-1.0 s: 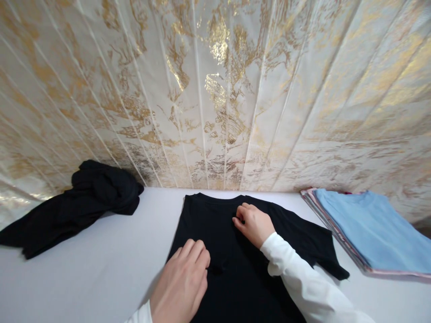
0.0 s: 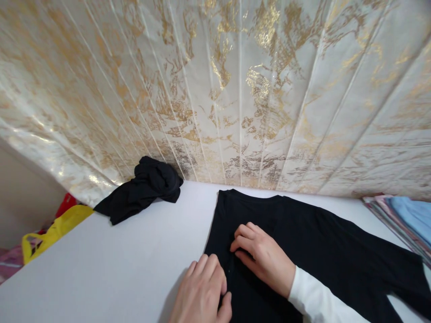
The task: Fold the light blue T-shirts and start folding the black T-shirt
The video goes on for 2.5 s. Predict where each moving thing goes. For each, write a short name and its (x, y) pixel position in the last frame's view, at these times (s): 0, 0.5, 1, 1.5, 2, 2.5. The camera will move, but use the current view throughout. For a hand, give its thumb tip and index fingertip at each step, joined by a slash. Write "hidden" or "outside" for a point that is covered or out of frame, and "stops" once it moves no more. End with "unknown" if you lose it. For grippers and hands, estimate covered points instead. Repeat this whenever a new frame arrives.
flat black T-shirt: (296, 256) (298, 258) (299, 259) (300, 264) (305, 282) (301, 298)
left hand: (216, 293)/(223, 294) (223, 274)/(228, 274) (224, 274)/(227, 284) (98, 263)/(122, 237) (205, 282)/(224, 260) (201, 301)/(223, 273)
right hand: (239, 251)/(232, 255) (248, 252)/(234, 261) (247, 252)/(234, 259) (248, 263)/(231, 265) (224, 321)/outside outside

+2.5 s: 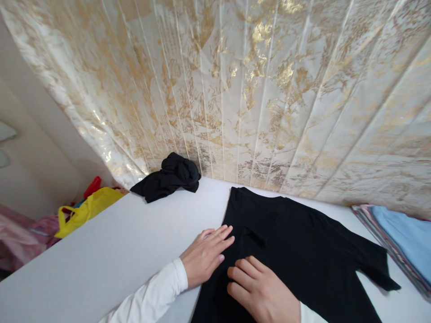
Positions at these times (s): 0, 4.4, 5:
left hand: (220, 257)/(236, 240) (225, 299)/(235, 271) (234, 201)/(235, 190)
right hand: (232, 291)/(231, 294) (239, 217)/(239, 204) (247, 218)/(247, 202)

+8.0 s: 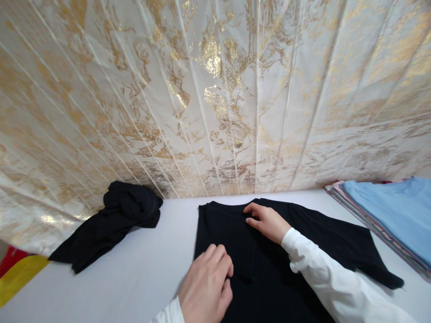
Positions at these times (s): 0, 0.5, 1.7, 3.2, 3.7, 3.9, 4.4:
left hand: (222, 283)/(230, 280) (237, 281)/(250, 277) (235, 287)/(223, 242) (232, 281)/(248, 276) (225, 268)/(242, 267) (231, 282)/(243, 277) (247, 307)/(251, 283)
right hand: (248, 219)/(245, 214) (248, 220)/(244, 214) (227, 244)/(226, 218) (235, 231)/(234, 210) unknown

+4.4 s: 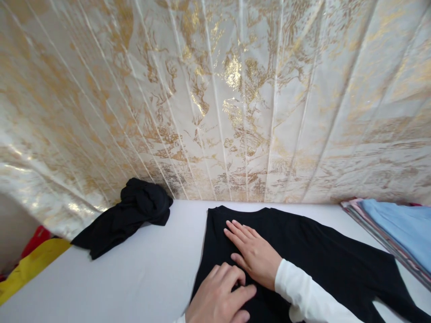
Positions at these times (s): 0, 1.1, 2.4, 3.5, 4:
flat black T-shirt: (286, 255) (289, 253) (271, 282) (273, 268) (273, 268)
left hand: (251, 317)/(255, 293) (211, 216)/(219, 214) (195, 206)/(199, 204) (213, 213)/(219, 211) (216, 212)/(217, 210)
right hand: (234, 253)/(224, 230) (237, 241)/(240, 218) (239, 238)/(237, 221) (253, 229)/(257, 230) (255, 223)/(255, 220)

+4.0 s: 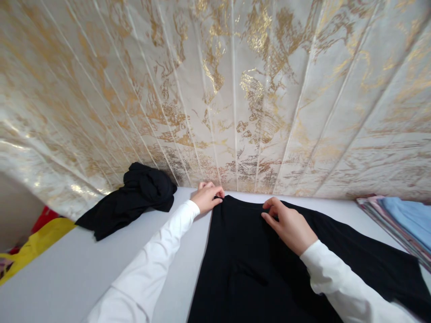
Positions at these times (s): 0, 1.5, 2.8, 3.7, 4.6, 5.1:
flat black T-shirt: (283, 260) (304, 254) (304, 254) (304, 254) (291, 267) (290, 269)
left hand: (222, 201)/(223, 199) (238, 257)/(240, 231) (128, 160)/(117, 152) (239, 272)/(241, 271) (258, 276)/(263, 276) (260, 286)/(265, 283)
right hand: (264, 215)/(264, 211) (243, 239)/(240, 214) (241, 239)/(239, 215) (262, 222)/(267, 222) (280, 228)/(270, 221) (281, 223)/(276, 222)

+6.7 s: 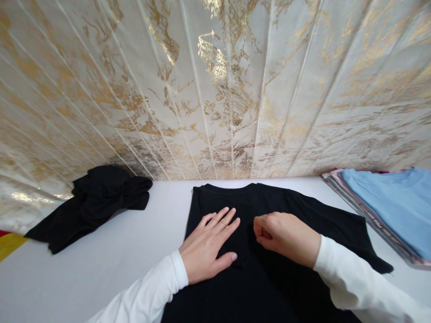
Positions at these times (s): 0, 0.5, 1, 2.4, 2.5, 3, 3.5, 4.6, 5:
flat black T-shirt: (259, 254) (259, 250) (259, 250) (254, 250) (254, 248) (252, 246) (253, 242) (264, 245) (264, 245)
left hand: (233, 255)/(243, 222) (232, 256)/(242, 222) (233, 257)/(242, 222) (202, 188)/(203, 190) (204, 187)/(205, 188) (196, 188)/(201, 188) (195, 186)/(200, 188) (235, 261)/(234, 257) (234, 269)/(236, 262)
right hand: (264, 233)/(263, 237) (270, 224)/(266, 225) (274, 212)/(272, 214) (241, 224)/(238, 205) (242, 219)/(239, 203) (246, 204)/(243, 197) (246, 209)/(241, 207) (256, 210)/(251, 209) (263, 208)/(255, 211)

